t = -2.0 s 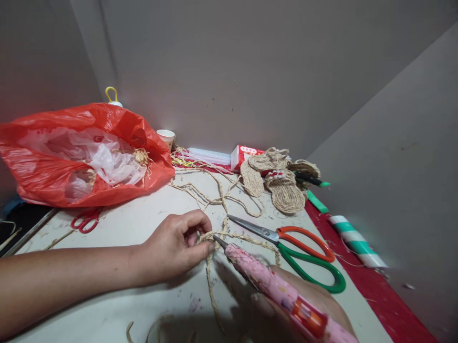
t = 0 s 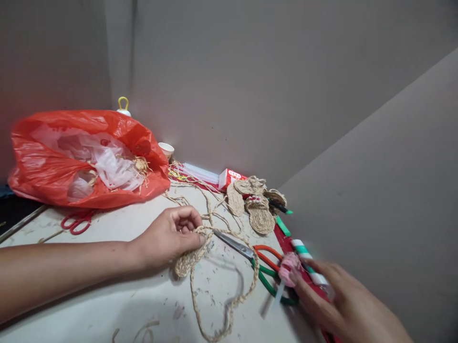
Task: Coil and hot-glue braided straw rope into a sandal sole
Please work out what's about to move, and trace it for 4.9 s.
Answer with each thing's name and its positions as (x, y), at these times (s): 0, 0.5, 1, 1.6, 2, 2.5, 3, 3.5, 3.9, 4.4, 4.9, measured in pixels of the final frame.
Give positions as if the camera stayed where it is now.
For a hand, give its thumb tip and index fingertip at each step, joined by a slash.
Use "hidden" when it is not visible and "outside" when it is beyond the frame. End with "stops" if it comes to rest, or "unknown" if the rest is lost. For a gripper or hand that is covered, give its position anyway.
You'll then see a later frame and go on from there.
pink hot glue gun: (293, 273) (298, 280) (303, 288) stops
coiled straw rope sole: (190, 255) (189, 271) (190, 275) (195, 273) (196, 270) (194, 267) (193, 254) (204, 247) (209, 246) stops
left hand: (208, 241)/(201, 233) (212, 259)/(206, 250) (214, 262)/(206, 249) (214, 256)/(205, 247) (216, 251)/(205, 243) (212, 248)/(201, 240) (203, 232)/(194, 229) (206, 237)/(200, 227) (186, 186)/(177, 200) (206, 215)/(202, 215) (215, 255)/(214, 232)
right hand: (292, 275)/(295, 264) (230, 248)/(225, 253) (228, 257)/(219, 252) (222, 259)/(214, 251) (222, 266)/(213, 252) (217, 265)/(208, 252) (190, 271)/(201, 235) (203, 255)/(205, 230) (211, 257)/(212, 230) (212, 258)/(215, 230) (211, 262)/(219, 227)

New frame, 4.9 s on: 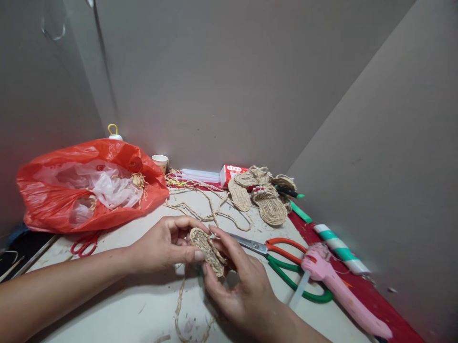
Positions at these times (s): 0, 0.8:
left hand: (206, 258)/(208, 235) (203, 243)/(198, 239)
right hand: (211, 266)/(210, 229) (217, 253)/(204, 247)

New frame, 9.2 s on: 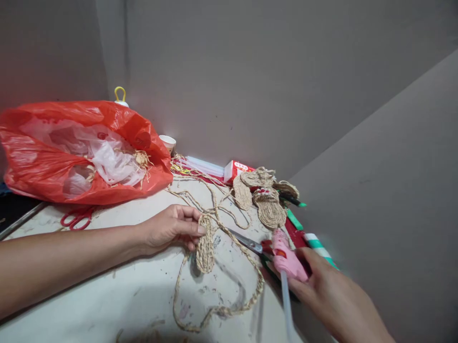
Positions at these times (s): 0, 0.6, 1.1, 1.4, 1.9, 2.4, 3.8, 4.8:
coiled straw rope sole: (205, 244) (208, 255) (211, 257) (212, 257) (213, 257) (215, 258) (216, 248) (215, 250)
left hand: (211, 233)/(201, 228) (219, 242)/(206, 236) (221, 245)/(210, 240) (219, 244)/(208, 238) (219, 244)/(209, 238) (220, 245)/(210, 240) (215, 240)/(209, 229) (213, 244)/(211, 233)

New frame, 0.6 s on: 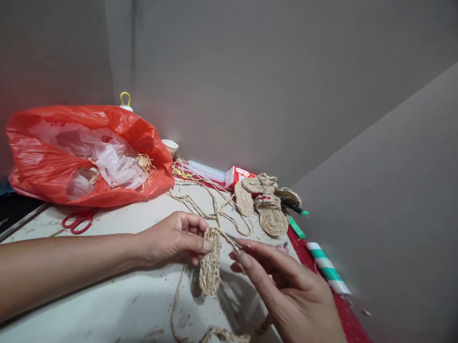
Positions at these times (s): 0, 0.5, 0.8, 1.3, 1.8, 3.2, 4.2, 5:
coiled straw rope sole: (210, 261) (212, 263) (213, 263) (215, 264) (216, 264) (217, 254) (217, 256) (218, 266)
left hand: (221, 248)/(208, 242) (222, 251)/(211, 245) (221, 250)/(210, 243) (221, 250)/(210, 244) (221, 251)/(212, 246) (216, 246)/(210, 235) (215, 249)/(212, 238) (216, 254)/(218, 246)
right hand: (243, 257)/(239, 246) (236, 268)/(230, 258) (235, 271)/(230, 261) (233, 268)/(225, 259) (230, 262)/(225, 257) (217, 266)/(224, 242) (217, 268)/(223, 252) (229, 262)/(226, 265)

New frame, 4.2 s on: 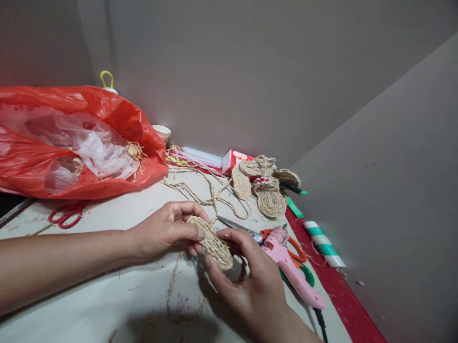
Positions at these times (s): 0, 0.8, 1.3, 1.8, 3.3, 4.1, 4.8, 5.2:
coiled straw rope sole: (211, 243) (212, 253) (212, 251) (211, 248) (212, 252) (220, 251) (213, 268) (215, 267)
left hand: (208, 236)/(206, 225) (209, 241)/(212, 233) (211, 239)/(209, 233) (209, 242)/(212, 232) (207, 247)/(208, 236) (203, 204)/(203, 179) (202, 267)/(220, 262) (203, 269)/(218, 264)
right hand: (212, 254)/(217, 238) (223, 248)/(221, 251) (229, 256)/(223, 255) (213, 259)/(215, 251) (213, 257)/(218, 255) (223, 255)/(227, 251) (214, 272)/(216, 263) (217, 273)/(221, 259)

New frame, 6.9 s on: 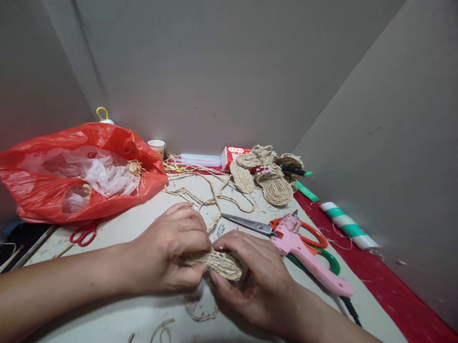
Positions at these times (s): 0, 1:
coiled straw rope sole: (213, 262) (212, 248)
left hand: (201, 261)/(202, 262) (201, 249)/(207, 248)
right hand: (217, 268)/(216, 255) (239, 233)/(230, 233)

